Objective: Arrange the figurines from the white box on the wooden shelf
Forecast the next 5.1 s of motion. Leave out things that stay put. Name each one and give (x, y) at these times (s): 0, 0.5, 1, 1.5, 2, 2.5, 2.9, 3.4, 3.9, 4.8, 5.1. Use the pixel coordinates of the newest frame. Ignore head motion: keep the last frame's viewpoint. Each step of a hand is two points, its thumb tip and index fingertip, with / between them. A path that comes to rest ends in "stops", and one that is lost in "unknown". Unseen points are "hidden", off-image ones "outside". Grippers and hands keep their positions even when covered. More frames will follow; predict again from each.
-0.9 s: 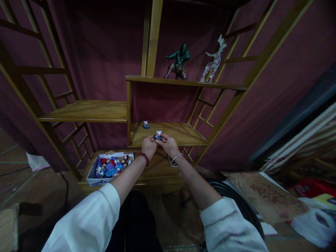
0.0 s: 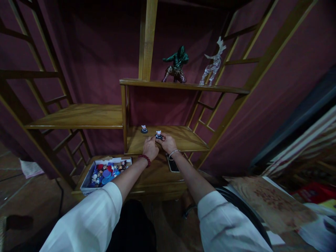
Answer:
small white cat figurine on a dark base: (159, 135) (159, 133) (158, 131) (158, 129) stops
left hand: (154, 145)/(158, 137) (155, 144)/(159, 135) (156, 143)/(157, 133) (157, 141)/(157, 132) stops
right hand: (157, 140)/(157, 135) (158, 137)/(158, 134) (157, 135)/(158, 131) (157, 133)/(158, 130) stops

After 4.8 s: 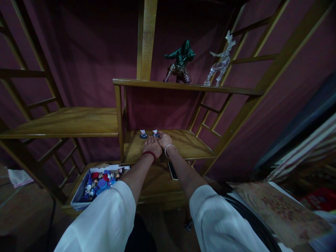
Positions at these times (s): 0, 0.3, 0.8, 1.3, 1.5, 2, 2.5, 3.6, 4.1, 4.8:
left hand: (158, 145)/(155, 138) (158, 145)/(155, 138) (158, 145)/(155, 138) (158, 145)/(155, 138) (158, 145)/(154, 138) (158, 146)/(154, 138) (158, 145)/(154, 138) (158, 145)/(155, 138) (156, 145)/(157, 141) (158, 150)/(160, 149)
right hand: (157, 138)/(156, 133) (156, 138)/(156, 133) (156, 138)/(156, 133) (156, 138)/(156, 133) (156, 138)/(156, 134) (156, 138)/(156, 133) (156, 138)/(156, 133) (156, 138)/(157, 132) (157, 140)/(158, 134) (160, 147)/(157, 143)

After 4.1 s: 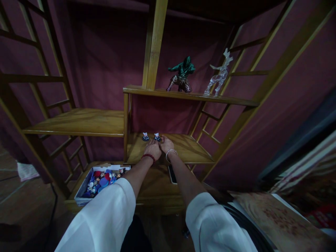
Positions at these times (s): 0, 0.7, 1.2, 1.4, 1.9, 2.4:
left hand: (157, 147)/(158, 143) (159, 152)/(161, 151) (151, 167)/(155, 160) (148, 172)/(151, 164) (128, 189)/(131, 179) (109, 196)/(111, 193)
right hand: (158, 143)/(160, 137) (161, 149)/(158, 146) (155, 160)/(150, 155) (151, 165)/(146, 160) (131, 180)/(127, 177) (116, 188)/(113, 187)

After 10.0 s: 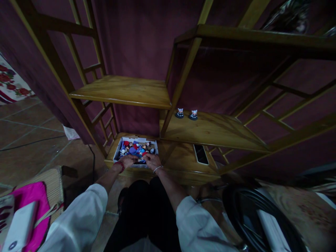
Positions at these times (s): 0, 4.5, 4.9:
left hand: (135, 162)/(139, 163) (128, 160)/(132, 158) (138, 158)/(141, 155)

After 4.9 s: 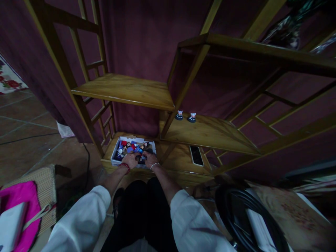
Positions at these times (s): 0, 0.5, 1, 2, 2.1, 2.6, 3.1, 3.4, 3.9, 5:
left hand: (137, 159)/(139, 156) (141, 159)/(140, 155) (139, 159)/(139, 156) (140, 158)/(139, 155) (140, 157)/(139, 155) (140, 159)/(141, 154) (139, 158)/(141, 155) (138, 158)/(140, 155) (138, 159)/(141, 158) (150, 152)/(152, 150)

